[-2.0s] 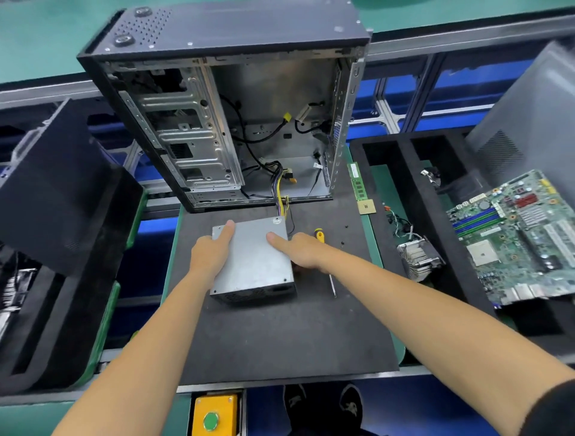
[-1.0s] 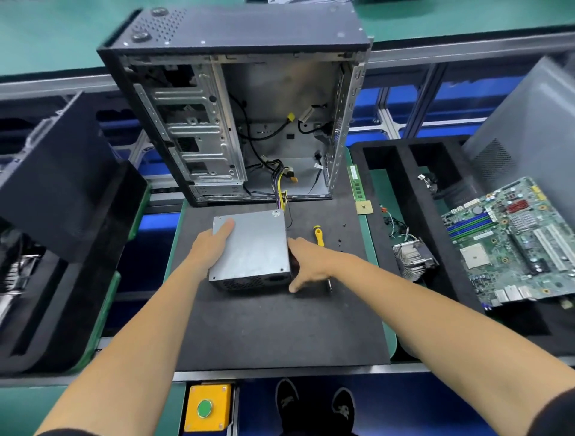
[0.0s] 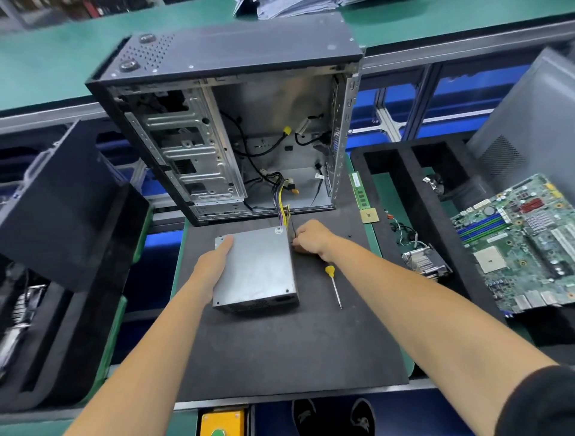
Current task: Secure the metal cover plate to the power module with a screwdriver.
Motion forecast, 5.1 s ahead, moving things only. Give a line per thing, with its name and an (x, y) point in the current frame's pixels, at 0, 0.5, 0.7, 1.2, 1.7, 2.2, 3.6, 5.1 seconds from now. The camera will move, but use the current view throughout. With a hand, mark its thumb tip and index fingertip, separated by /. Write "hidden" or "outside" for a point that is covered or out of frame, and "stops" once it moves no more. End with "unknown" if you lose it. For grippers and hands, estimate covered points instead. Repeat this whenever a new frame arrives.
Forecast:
left hand: (230, 234)/(232, 253) (291, 230)/(282, 223) (292, 232)/(283, 226) (290, 233)/(284, 230) (289, 236)/(286, 232) (291, 234)/(287, 234) (228, 229)/(225, 225) (221, 236)/(230, 247)
right hand: (297, 243)/(301, 249) (298, 237)/(295, 237) (297, 234)/(294, 234) (294, 229)/(289, 230) (286, 230)/(285, 227) (293, 237)/(288, 236) (290, 240)/(287, 244) (258, 235)/(280, 236)

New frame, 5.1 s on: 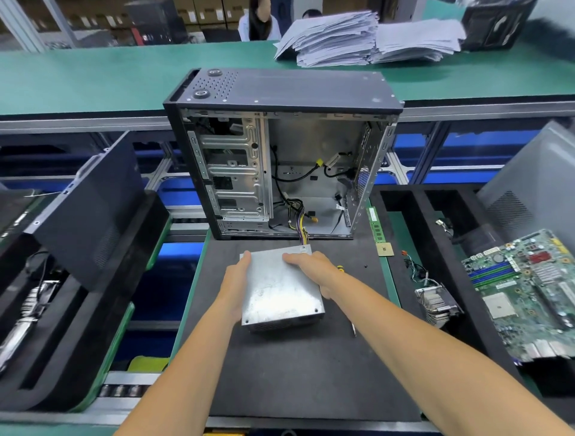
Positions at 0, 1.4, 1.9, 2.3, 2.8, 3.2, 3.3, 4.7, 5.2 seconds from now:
left hand: (249, 251)/(252, 263) (255, 250)/(258, 264) (255, 255)/(258, 268) (252, 257)/(251, 269) (248, 260)/(244, 270) (247, 263)/(242, 271) (246, 265)/(241, 272) (246, 265)/(243, 273) (248, 265)/(252, 275)
right hand: (284, 254)/(301, 258) (282, 248)/(302, 261) (286, 257)/(294, 261) (284, 263)/(299, 259) stops

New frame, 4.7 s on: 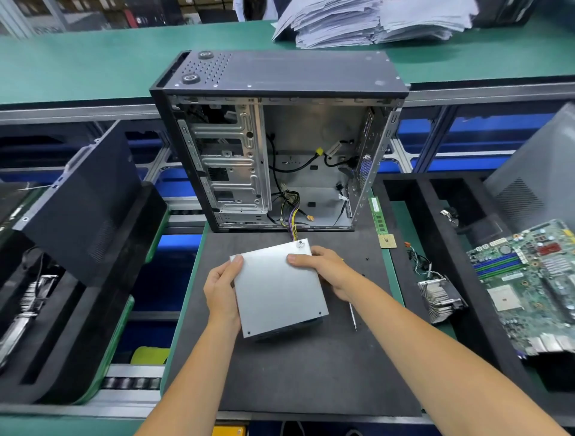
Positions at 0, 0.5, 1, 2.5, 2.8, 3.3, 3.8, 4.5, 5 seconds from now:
left hand: (243, 260)/(241, 267) (245, 260)/(250, 269) (247, 263)/(250, 274) (243, 259)/(246, 274) (244, 261)/(249, 276) (251, 255)/(242, 279) (259, 256)/(257, 272) stops
right hand: (286, 259)/(293, 255) (285, 256)/(298, 254) (283, 258)/(292, 263) (286, 258)/(288, 266) (286, 254)/(301, 271) (286, 257)/(306, 273) (284, 263)/(293, 267) (286, 260)/(294, 267) (285, 257)/(302, 259)

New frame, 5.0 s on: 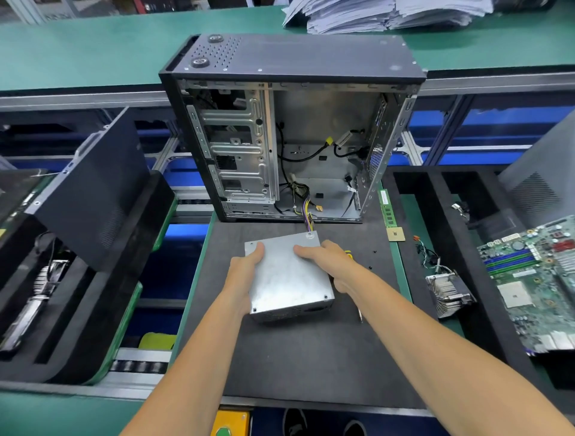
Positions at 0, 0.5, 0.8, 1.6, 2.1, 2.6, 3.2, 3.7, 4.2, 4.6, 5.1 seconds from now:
yellow and black screwdriver: (354, 280) (354, 280) (354, 280) (354, 280) (354, 281) (385, 248) (432, 235) (400, 181) (245, 190) stops
small black screw: (372, 279) (372, 279) (372, 279) (372, 279) hidden hidden hidden (350, 230) (264, 237) stops
left hand: (265, 244)/(262, 258) (263, 244)/(259, 261) (263, 244)/(261, 264) (265, 236)/(259, 257) (275, 234)/(270, 254) (336, 241)/(342, 239) (373, 268)/(377, 267) (343, 223)/(345, 221) (265, 239)/(265, 238) (266, 238)/(270, 230) (267, 239)/(268, 229)
right hand: (292, 247)/(309, 250) (311, 236)/(310, 259) (310, 236)/(317, 264) (308, 235)/(314, 262) (345, 232)/(355, 236) (368, 229)/(378, 232) (396, 226)/(411, 230) (367, 160)/(378, 167) (258, 171)/(267, 176) (259, 177)/(269, 180) (255, 186)/(264, 185)

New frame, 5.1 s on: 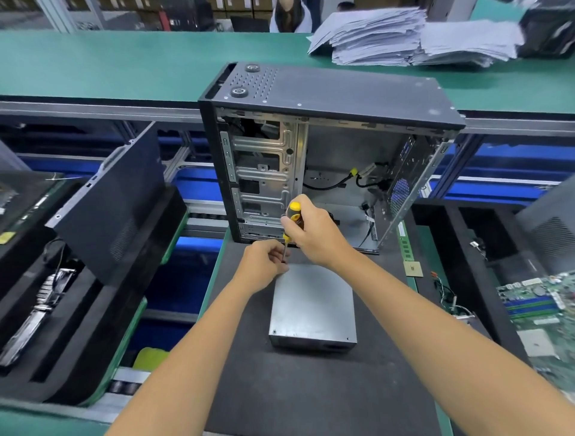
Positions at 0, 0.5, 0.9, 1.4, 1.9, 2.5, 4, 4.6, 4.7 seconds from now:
right hand: (282, 216)/(290, 215) (279, 218)/(285, 218) (278, 219)/(285, 218) (273, 225)/(282, 221) (285, 215)/(291, 214) (269, 216)/(278, 209) (274, 218)/(281, 220) (277, 229)/(273, 227) (268, 217)/(275, 218)

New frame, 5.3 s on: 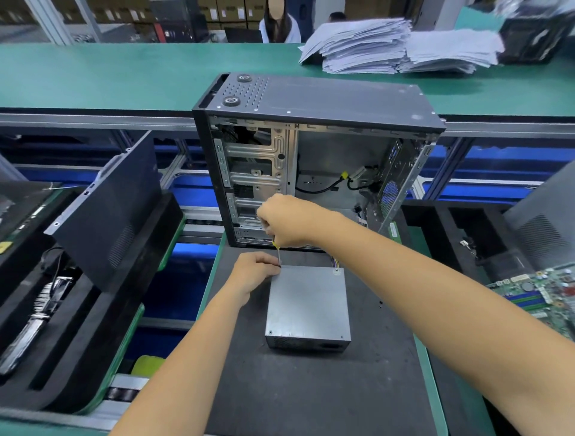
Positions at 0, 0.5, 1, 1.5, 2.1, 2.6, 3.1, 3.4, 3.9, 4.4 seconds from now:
yellow and black screwdriver: (277, 242) (278, 245) (276, 244) (279, 245) (277, 246) (279, 246) (320, 226) (403, 260) (417, 266) (360, 225)
small black screw: (381, 303) (381, 303) (381, 303) (381, 303) (381, 303) (381, 303) (381, 303) (373, 295) (361, 281) (347, 267)
left hand: (277, 272)/(280, 264) (275, 272)/(280, 265) (274, 271)/(281, 265) (276, 270)/(281, 264) (275, 270)/(281, 265) (276, 270)/(281, 265) (312, 252)/(324, 254) (376, 290)/(380, 289) (381, 295)/(383, 293) (340, 261)/(344, 259)
right hand: (271, 227)/(275, 227) (266, 226)/(270, 224) (269, 227)/(273, 227) (264, 219)/(273, 221) (270, 227)/(274, 228) (265, 228)/(273, 224) (301, 204)/(318, 205) (386, 235)/(399, 236) (400, 245)/(416, 246) (352, 194)/(364, 200)

